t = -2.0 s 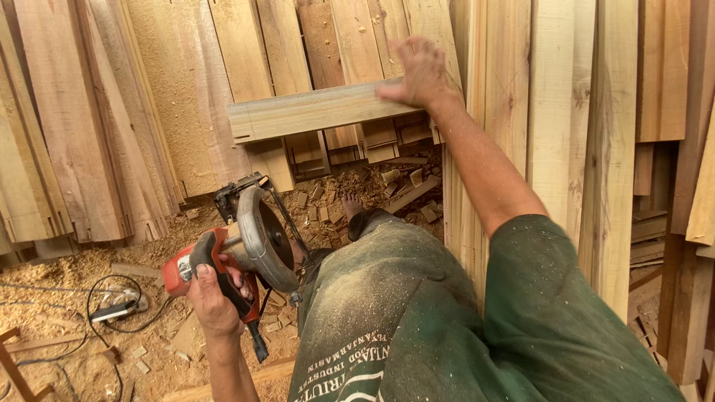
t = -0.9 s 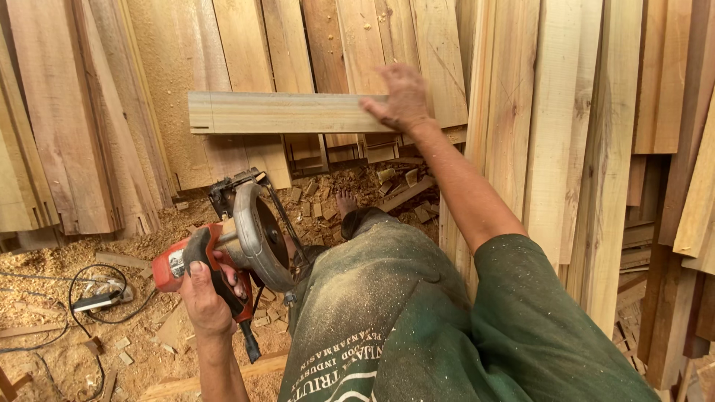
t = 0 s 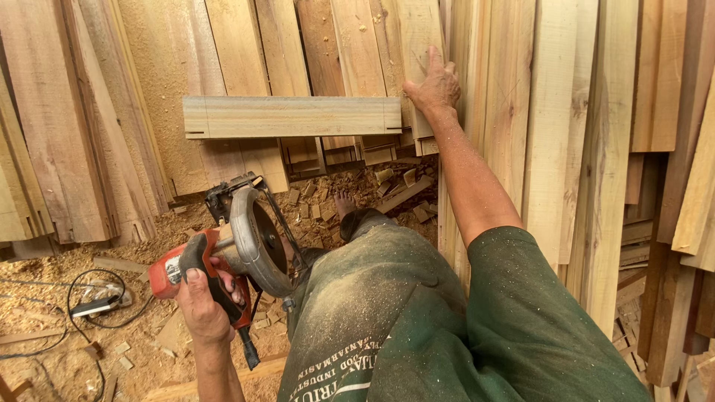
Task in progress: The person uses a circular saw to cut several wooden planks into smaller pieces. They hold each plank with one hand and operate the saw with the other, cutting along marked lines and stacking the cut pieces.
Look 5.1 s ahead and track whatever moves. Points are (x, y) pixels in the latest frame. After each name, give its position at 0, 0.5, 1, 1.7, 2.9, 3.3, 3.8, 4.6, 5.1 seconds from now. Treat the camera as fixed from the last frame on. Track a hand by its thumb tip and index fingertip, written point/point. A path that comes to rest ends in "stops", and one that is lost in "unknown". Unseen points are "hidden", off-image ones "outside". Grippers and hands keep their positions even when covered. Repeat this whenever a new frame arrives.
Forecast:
red circular saw: (228, 247) (227, 245) (226, 245) (233, 248) (231, 229) (243, 221) (245, 217) (246, 215) (244, 211)
short pale slotted plank: (293, 116) (293, 116) (292, 115) (338, 112) (357, 122) (366, 117) stops
long pale wooden plank: (422, 58) (408, 59) (409, 72) stops
left hand: (194, 267)/(216, 251) (189, 271)/(209, 253) (189, 274)/(205, 250) (195, 264)/(214, 237) (190, 239)/(225, 226) (204, 232)/(237, 216) (204, 224)/(238, 219) (208, 221)/(236, 219) (207, 217)/(237, 218)
right hand: (412, 86)/(435, 47) (393, 86)/(419, 47) (333, 143)/(314, 94) (298, 148)/(289, 90) (297, 172)/(289, 125) (302, 171)/(295, 123) (301, 167)/(295, 121) stops

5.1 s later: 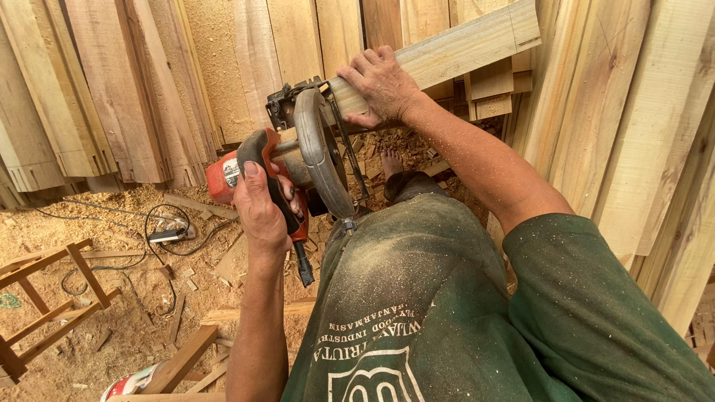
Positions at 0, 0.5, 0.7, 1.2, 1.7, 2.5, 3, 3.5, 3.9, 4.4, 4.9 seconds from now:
red circular saw: (285, 163) (283, 157) (282, 153) (278, 147) (273, 135) (264, 107) (242, 62) (245, 179) (260, 223) (268, 233) (269, 240)
short pale slotted plank: (427, 63) (428, 62) (428, 62) (428, 61) (428, 60) (429, 58) (429, 57) (431, 72) (436, 80) stops
small wooden offcut block: hidden hidden hidden hidden hidden hidden hidden hidden (333, 119) (331, 121) (339, 47)
left hand: (247, 166)/(277, 170) (244, 159)/(275, 164) (244, 157)/(273, 161) (240, 152)/(269, 156) (232, 136)/(264, 143) (216, 104)/(252, 115) (186, 49)/(227, 70) (193, 194)/(231, 180) (224, 237)/(255, 223) (233, 249)/(265, 234) (238, 258)/(270, 245)
right hand: (347, 119)/(345, 70) (347, 119)/(345, 70) (347, 120)/(346, 70) (348, 120)/(346, 71) (348, 119)/(346, 71) (349, 119)/(347, 69) (348, 118)/(346, 67) (343, 140)/(328, 87) (346, 144)/(334, 91) (345, 152)/(326, 96) (326, 85)/(352, 18)

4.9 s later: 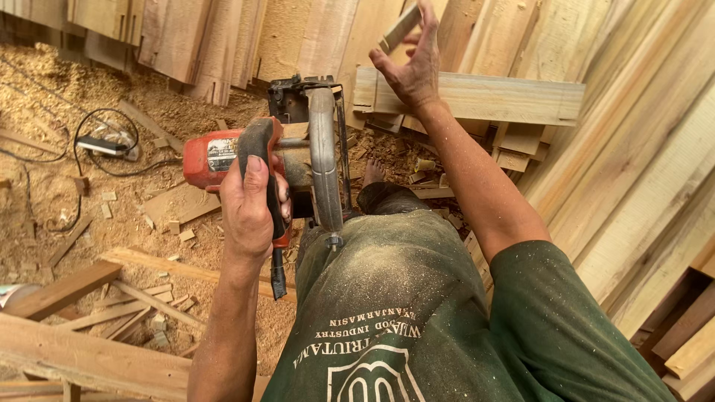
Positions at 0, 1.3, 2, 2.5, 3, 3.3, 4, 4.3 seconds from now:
red circular saw: (286, 161) (330, 138) (344, 127) (344, 125) (345, 120) (344, 118) (343, 105) (343, 98)
short pale slotted plank: (467, 97) (475, 89) (483, 90) stops
small wooden offcut block: (400, 29) (413, 15) stops
left hand: (252, 163)/(279, 168) (298, 131)/(319, 140) (314, 122)/(332, 133) (314, 121)/(329, 134) (316, 116)/(331, 130) (314, 113)/(330, 126) (312, 97)/(329, 112) (311, 89)/(329, 108)
right hand: (372, 56)/(423, 10) (383, 113)/(402, 65) (380, 115)/(398, 67) stops

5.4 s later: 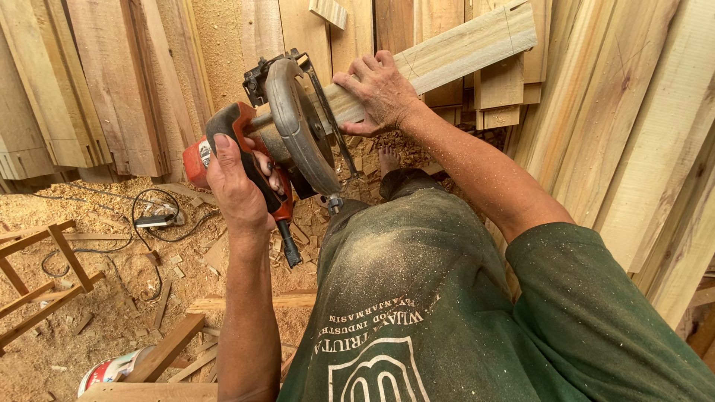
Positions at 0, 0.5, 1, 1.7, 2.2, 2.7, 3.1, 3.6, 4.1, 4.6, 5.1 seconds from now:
red circular saw: (260, 133) (253, 116) (243, 96) (242, 204) (233, 245) (231, 255) (229, 262) (232, 252) (243, 244) (268, 210) (304, 174)
short pale slotted plank: (425, 66) (424, 65) (422, 67) (411, 82) (416, 82) (413, 84) (411, 85) (412, 77) (450, 25) (431, 67) (438, 64)
left hand: (218, 139)/(252, 144) (209, 121)/(245, 128) (194, 87)/(233, 101) (201, 223)/(237, 214) (193, 268)/(226, 248) (197, 275)/(228, 255) (195, 282)/(227, 262) (201, 271)/(229, 250) (205, 257)/(235, 246) (225, 226)/(258, 219) (267, 177)/(295, 164)
right hand: (342, 130)/(340, 79) (343, 130)/(340, 79) (344, 129)/(341, 78) (329, 139)/(318, 89) (324, 154)/(309, 103) (323, 155)/(310, 100) (317, 156)/(312, 103) (378, 108)/(405, 72) (453, 32)/(455, 19) (438, 81)/(433, 91) (360, 103)/(367, 53)

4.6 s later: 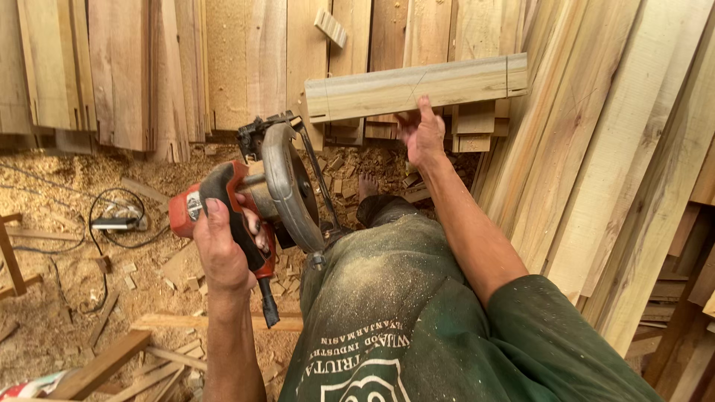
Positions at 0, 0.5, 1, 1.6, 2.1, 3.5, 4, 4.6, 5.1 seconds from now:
red circular saw: (254, 194) (294, 163) (300, 142) (300, 137) (299, 129) (296, 104) (293, 93) (293, 75) (289, 47)
short pale slotted plank: (417, 88) (423, 86) (430, 82) (431, 82) stops
left hand: (210, 203)/(242, 202) (259, 159)/(286, 153) (265, 136)/(290, 146) (264, 129)/(287, 141) (265, 125)/(287, 139) (260, 96)/(284, 114) (258, 84)/(280, 104) (255, 62)/(279, 85) (247, 24)/(269, 56)
right hand: (422, 101)/(416, 110) (349, 112)/(360, 68) stops

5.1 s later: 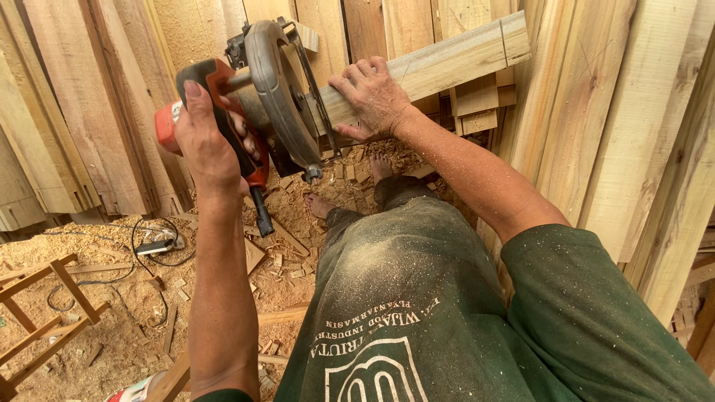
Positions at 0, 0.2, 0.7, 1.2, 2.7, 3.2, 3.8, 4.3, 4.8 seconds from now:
red circular saw: (240, 95) (235, 88) (229, 187) (243, 204) (266, 180) (263, 170) (258, 160) (254, 147) (249, 130)
short pale slotted plank: (417, 75) (415, 74) (410, 81) (407, 91) (414, 85) stops
left hand: (189, 89)/(225, 107) (182, 78)/(223, 91) (183, 205)/(224, 191) (198, 219)/(233, 209) (226, 185)/(256, 188) (222, 176)/(253, 181) (218, 165)/(249, 172) (213, 150)/(245, 157) (203, 130)/(237, 141)
right hand: (335, 129)/(337, 81) (336, 129)/(336, 81) (367, 97)/(392, 76) (336, 128)/(343, 84) (332, 138)/(337, 87) stops

